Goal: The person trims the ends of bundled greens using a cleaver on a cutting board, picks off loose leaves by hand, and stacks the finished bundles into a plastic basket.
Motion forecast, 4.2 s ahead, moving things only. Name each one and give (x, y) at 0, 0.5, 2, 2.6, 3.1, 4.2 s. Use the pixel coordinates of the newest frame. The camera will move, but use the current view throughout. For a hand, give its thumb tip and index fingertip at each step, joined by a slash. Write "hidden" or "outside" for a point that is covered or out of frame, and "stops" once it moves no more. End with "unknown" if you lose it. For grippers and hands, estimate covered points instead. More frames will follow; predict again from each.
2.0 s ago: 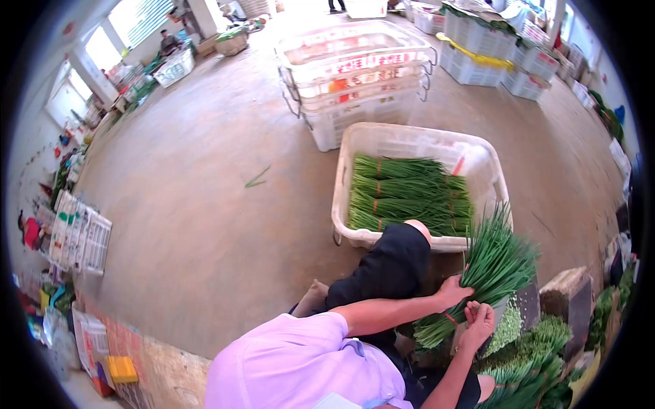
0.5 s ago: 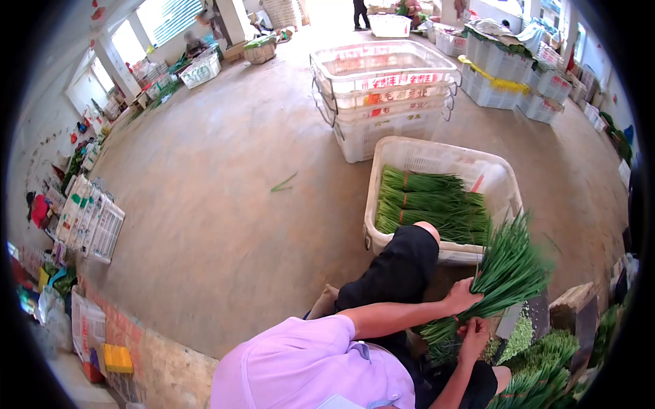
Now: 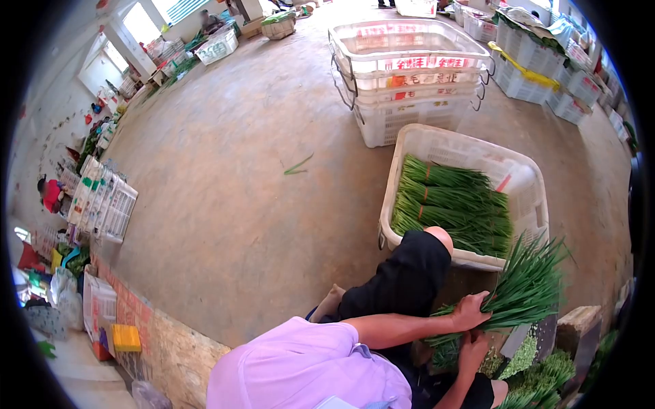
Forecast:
bundle of green chives with red tie: (497, 305) (499, 308) (501, 288) (500, 292) (496, 287) (499, 296)
left hand: (490, 312)/(489, 297) (489, 316)/(491, 298) (492, 296)/(489, 286) stops
right hand: (469, 330)/(469, 335) (483, 332)/(478, 335) (486, 316)/(492, 309) (483, 317)/(484, 317) (482, 317)/(483, 315) (503, 324)/(499, 323)

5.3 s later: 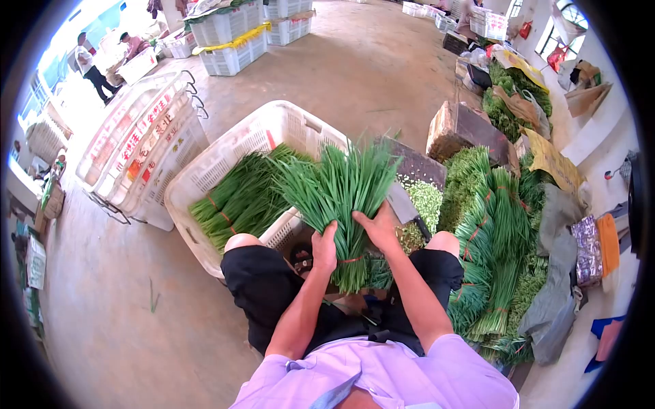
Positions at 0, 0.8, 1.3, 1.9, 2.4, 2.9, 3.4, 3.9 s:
bundle of green chives with red tie: (346, 210) (354, 213) (350, 212) (353, 212) (338, 214) (342, 220) (334, 217) (339, 219)
left hand: (332, 222)/(335, 217) (344, 228)/(346, 225) (343, 226)/(345, 222) (343, 226)/(344, 222) (324, 214)/(336, 212) (325, 216)/(341, 214) (343, 221)/(331, 211) (326, 225)/(330, 218)
right hand: (362, 209)/(370, 197) (327, 179)/(327, 179) (348, 163)/(344, 169) (335, 181)/(335, 182) (388, 228)/(388, 219) (368, 239)/(365, 227) (340, 256)/(346, 229) (351, 229)/(352, 220)

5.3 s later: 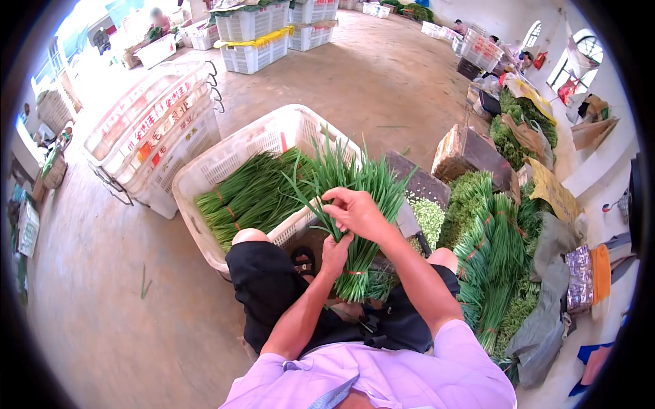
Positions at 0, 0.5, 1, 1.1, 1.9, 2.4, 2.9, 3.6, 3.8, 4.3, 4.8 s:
bundle of green chives with red tie: (354, 217) (350, 218) (361, 228) (360, 230) (238, 249) (242, 179) (203, 156) (315, 107) (333, 108) (324, 140) (246, 148)
left hand: (350, 234)/(352, 233) (344, 230)/(348, 226) (336, 216)/(357, 214) (333, 217)/(353, 214) (251, 284)/(216, 245) (261, 172)/(256, 157) (227, 145)/(220, 121) (258, 125)/(255, 106) (214, 187)/(208, 178) (223, 207)/(213, 192) (223, 205)/(221, 204)
right hand: (326, 207)/(325, 203) (360, 229)/(355, 229) (376, 249)/(363, 249) (384, 239)/(354, 255) (342, 235)/(314, 269) (430, 235)/(401, 247) (416, 228)/(394, 239) (302, 122)/(306, 94) (330, 121)/(334, 93) (327, 148)/(323, 121) (247, 144)/(231, 128)

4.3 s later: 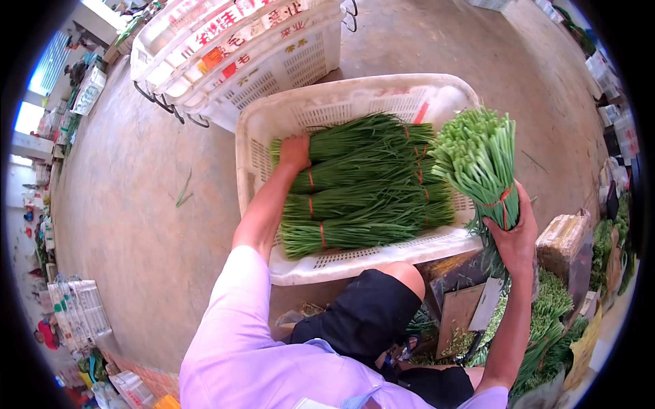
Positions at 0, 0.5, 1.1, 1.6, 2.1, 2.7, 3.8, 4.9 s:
bundle of green chives with red tie: (489, 184) (377, 121) (343, 140) (343, 131) stops
bundle of green chives with red tie: hidden hidden hidden hidden outside outside outside (455, 362)
left hand: (308, 163)/(304, 137) (309, 165)/(307, 162) (314, 169)/(311, 163) (298, 178)/(298, 158) (307, 185)/(303, 166) (335, 282)/(334, 266) outside (465, 366)/(484, 334)
right hand: (491, 221)/(513, 180) (383, 128)/(368, 91) (304, 167)/(304, 152) (506, 307)/(495, 306) outside (481, 350)/(490, 348) outside/(516, 402) (501, 358)/(497, 356)

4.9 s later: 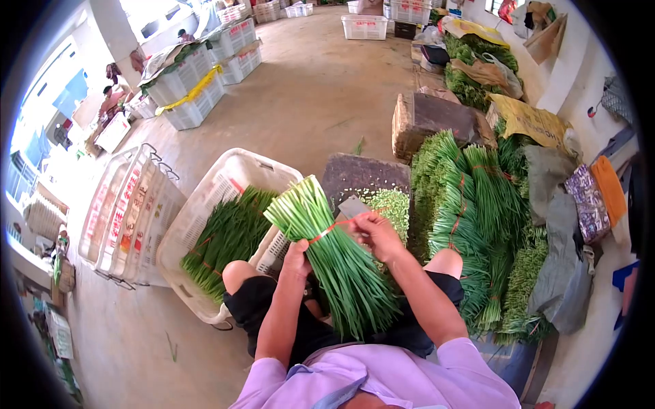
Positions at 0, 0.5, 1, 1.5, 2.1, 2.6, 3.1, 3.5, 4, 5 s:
bundle of green chives with red tie: (336, 256) (327, 253) (320, 250) (303, 241) (323, 246) (314, 245) (315, 241) stops
steel cleaver with black handle: (354, 209) (354, 209) (354, 209) (354, 209) (363, 219) (376, 203) (393, 206) (377, 227) (370, 226) (378, 201)
left hand: (308, 244)/(321, 224) (320, 238)/(321, 221) (330, 241)/(321, 217) (310, 226)/(292, 207) (334, 251)/(333, 228) (354, 244)/(336, 206) (354, 239)/(345, 215) (355, 240)/(345, 217) (354, 241)/(347, 220) (352, 235)/(347, 218)
right hand: (361, 216)/(357, 219) (352, 225)/(356, 225) (326, 210)/(327, 216) (447, 205)/(438, 201) (385, 235)/(386, 229) (386, 221)/(392, 221) (401, 235)/(408, 231) (387, 252)/(391, 250) (375, 241)/(378, 241) (380, 223)/(385, 223)

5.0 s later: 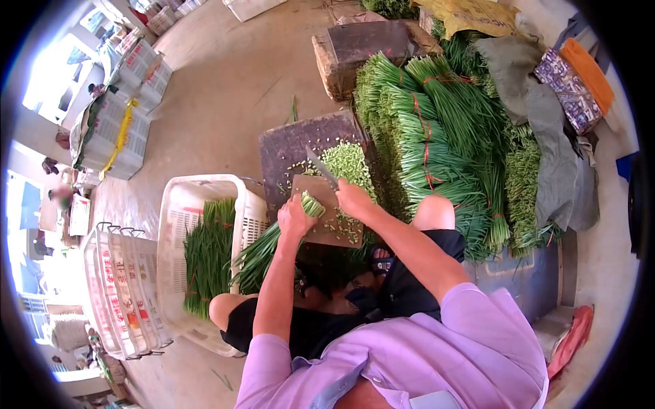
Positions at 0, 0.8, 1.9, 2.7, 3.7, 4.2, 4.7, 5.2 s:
bundle of green chives with red tie: (276, 237) (272, 245) (189, 261) (209, 267) (225, 251) (231, 246) (240, 244) (244, 243)
steel cleaver with black handle: (323, 170) (302, 188) (306, 194) (306, 194) (306, 194) hidden hidden hidden
left hand: (313, 216)/(300, 201) (317, 219)/(304, 203) (211, 312)/(214, 290) (197, 269)/(205, 251) (228, 261)/(231, 249) (241, 259)/(239, 248) (250, 258)/(246, 248) (255, 260)/(250, 249)
right hand: (336, 193)/(342, 189) (327, 205)/(325, 197) (210, 281)/(205, 260) (241, 293)/(242, 287) (212, 267)/(214, 266) (210, 254)/(208, 249) (210, 251)/(213, 249) (210, 239)/(214, 236)

